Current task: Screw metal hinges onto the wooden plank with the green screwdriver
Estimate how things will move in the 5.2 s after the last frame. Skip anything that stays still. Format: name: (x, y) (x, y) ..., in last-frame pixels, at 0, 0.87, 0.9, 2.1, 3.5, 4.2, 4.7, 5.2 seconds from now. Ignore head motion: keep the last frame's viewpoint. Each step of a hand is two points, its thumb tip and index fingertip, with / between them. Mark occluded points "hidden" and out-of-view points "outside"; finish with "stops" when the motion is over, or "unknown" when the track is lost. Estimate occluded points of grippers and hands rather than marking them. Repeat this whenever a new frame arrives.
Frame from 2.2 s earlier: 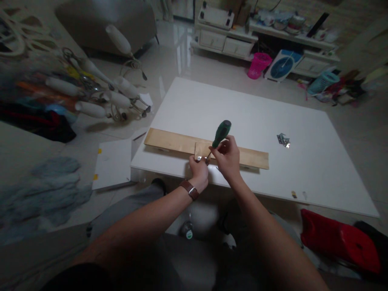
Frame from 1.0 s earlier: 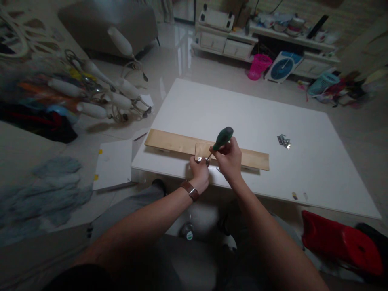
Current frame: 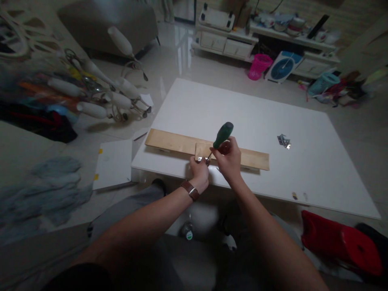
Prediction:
green screwdriver: (219, 139) (220, 138) (220, 137) (213, 153) (226, 168) (236, 151) (242, 135) (230, 139)
shiny metal hinge: hidden (202, 160) (202, 160) (202, 158) (204, 159) (209, 160) (211, 160) (213, 161)
small wooden block: (203, 150) (203, 150) (203, 150) (202, 149) (205, 150) (210, 151) stops
right hand: (212, 148)/(219, 140) (213, 149)/(218, 140) (214, 148)/(218, 140) (212, 158)/(212, 161) (229, 171)/(228, 171) (233, 154)/(235, 151) (235, 137)/(237, 139) (223, 143)/(228, 142)

